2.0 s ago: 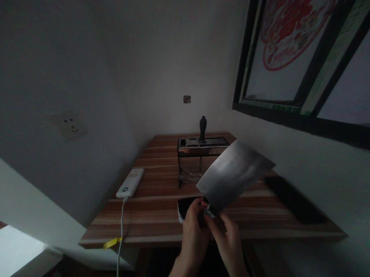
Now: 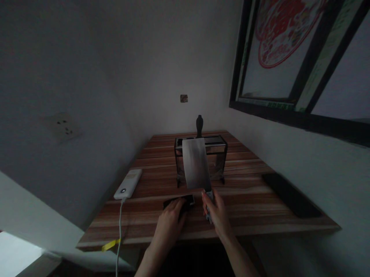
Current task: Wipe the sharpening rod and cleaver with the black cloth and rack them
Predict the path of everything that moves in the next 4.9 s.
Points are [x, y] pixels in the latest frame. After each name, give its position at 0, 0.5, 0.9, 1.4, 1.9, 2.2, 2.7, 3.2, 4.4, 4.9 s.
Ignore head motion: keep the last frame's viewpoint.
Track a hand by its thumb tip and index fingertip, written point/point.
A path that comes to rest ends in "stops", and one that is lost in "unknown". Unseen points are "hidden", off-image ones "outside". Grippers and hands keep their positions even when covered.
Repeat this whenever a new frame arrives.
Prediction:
black cloth with white edge: [179, 204] [178, 206] [155, 186] [199, 189] [199, 190] [198, 187] [193, 158] [191, 145] [200, 191] [197, 185]
left hand: [183, 212]/[187, 199] [177, 215]/[183, 202] [155, 191]/[154, 179] [200, 202]/[213, 188] [203, 206]/[214, 191] [202, 200]/[212, 186] [199, 169]/[207, 156] [198, 154]/[205, 142] [207, 205]/[216, 191] [204, 197]/[214, 184]
right hand: [204, 193]/[204, 195] [203, 193]/[202, 196] [200, 194]/[202, 192] [201, 202]/[200, 191] [201, 202]/[199, 196] [202, 200]/[201, 190] [201, 196]/[202, 189] [201, 196]/[202, 190] [203, 199]/[198, 194] [201, 199]/[201, 189]

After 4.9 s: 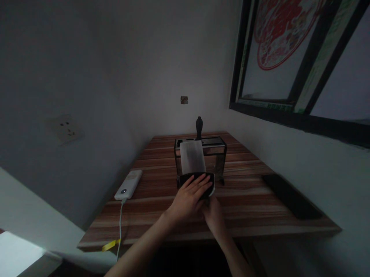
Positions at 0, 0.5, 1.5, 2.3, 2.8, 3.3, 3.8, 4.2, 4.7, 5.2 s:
steel cleaver: [194, 168] [199, 177] [199, 176] [195, 171] [194, 168] [199, 177] [196, 172] [198, 175] [194, 164] [195, 171]
black cloth with white edge: [197, 186] [191, 156] [192, 161] [200, 193] [196, 186] [192, 160] [190, 147] [191, 154] [196, 181] [199, 192]
left hand: [204, 198]/[213, 185] [199, 167]/[206, 154] [199, 172]/[207, 160] [205, 207]/[216, 192] [205, 199]/[213, 184] [201, 173]/[207, 158] [199, 157]/[205, 144] [200, 165]/[208, 152] [203, 194]/[213, 180] [206, 206]/[215, 191]
right hand: [201, 200]/[201, 190] [201, 198]/[201, 192] [200, 197]/[201, 190] [204, 198]/[199, 195] [202, 199]/[201, 188] [201, 197]/[202, 187] [201, 197]/[202, 191] [200, 197]/[201, 191] [201, 199]/[202, 188] [203, 202]/[198, 197]

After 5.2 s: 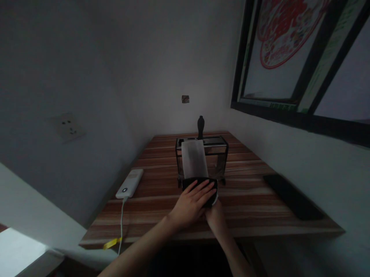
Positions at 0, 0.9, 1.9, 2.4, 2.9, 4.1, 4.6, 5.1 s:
steel cleaver: [196, 170] [194, 158] [198, 172] [195, 162] hidden [198, 174] [197, 172] [200, 177]
black cloth with white edge: [200, 192] [196, 173] [197, 177] [197, 179] [200, 191] [193, 155] [192, 146] [194, 163]
left hand: [207, 205]/[216, 191] [204, 185]/[212, 171] unknown
right hand: [204, 202]/[199, 196] [201, 197]/[202, 188] stops

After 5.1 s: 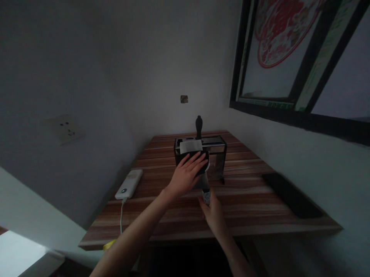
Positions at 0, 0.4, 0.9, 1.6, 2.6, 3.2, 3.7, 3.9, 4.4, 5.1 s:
steel cleaver: [199, 176] [194, 169] [195, 170] [193, 162] [196, 172] [194, 166] [195, 170] [194, 170] [194, 167] [196, 172]
black cloth with white edge: [193, 163] [197, 188] [199, 192] hidden [191, 146] [197, 183] [199, 192] [199, 192] [197, 183] [191, 148]
left hand: [201, 174]/[208, 161] [205, 200]/[213, 187] [206, 205]/[215, 191] unknown

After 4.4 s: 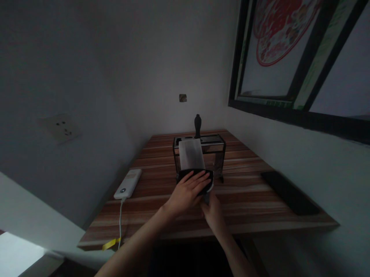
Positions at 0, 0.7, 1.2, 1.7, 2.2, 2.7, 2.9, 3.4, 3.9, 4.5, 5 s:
steel cleaver: [193, 166] [195, 171] [195, 171] [192, 161] [193, 170] [197, 169] [197, 169] [195, 154] [198, 170] [202, 176] [197, 169]
black cloth with white edge: [196, 182] [189, 147] [189, 145] [194, 177] [199, 191] [202, 190] [204, 189] [196, 167] [191, 145] [194, 162] [203, 189]
left hand: [203, 194]/[212, 181] [197, 157]/[205, 147] [198, 156]/[204, 145] [201, 189]/[210, 175] [207, 204]/[215, 191] [210, 203]/[218, 190] [212, 203]/[220, 189] [204, 177]/[211, 165] [201, 153]/[206, 142] [204, 173]/[210, 160] [212, 202]/[218, 189]
right hand: [200, 197]/[201, 187] [200, 195]/[201, 188] [200, 196]/[201, 188] [200, 197]/[201, 187] [203, 198]/[198, 192] [206, 198]/[201, 191] [209, 197]/[205, 191] [204, 193]/[207, 184] [205, 194]/[207, 188] [205, 193]/[206, 187] [208, 198]/[204, 191]

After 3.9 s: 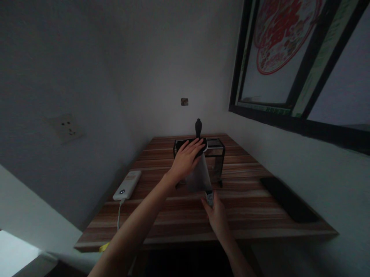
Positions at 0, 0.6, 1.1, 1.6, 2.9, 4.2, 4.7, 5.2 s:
black cloth with white edge: [191, 148] [194, 165] [202, 193] [203, 192] [192, 148] [202, 194] [201, 192] [195, 166]
left hand: [201, 156]/[207, 146] [203, 176]/[210, 164] [210, 206]/[217, 192] [210, 206]/[218, 193] [200, 157]/[207, 148] [208, 208]/[217, 195] [208, 206]/[216, 192] [202, 177]/[210, 165]

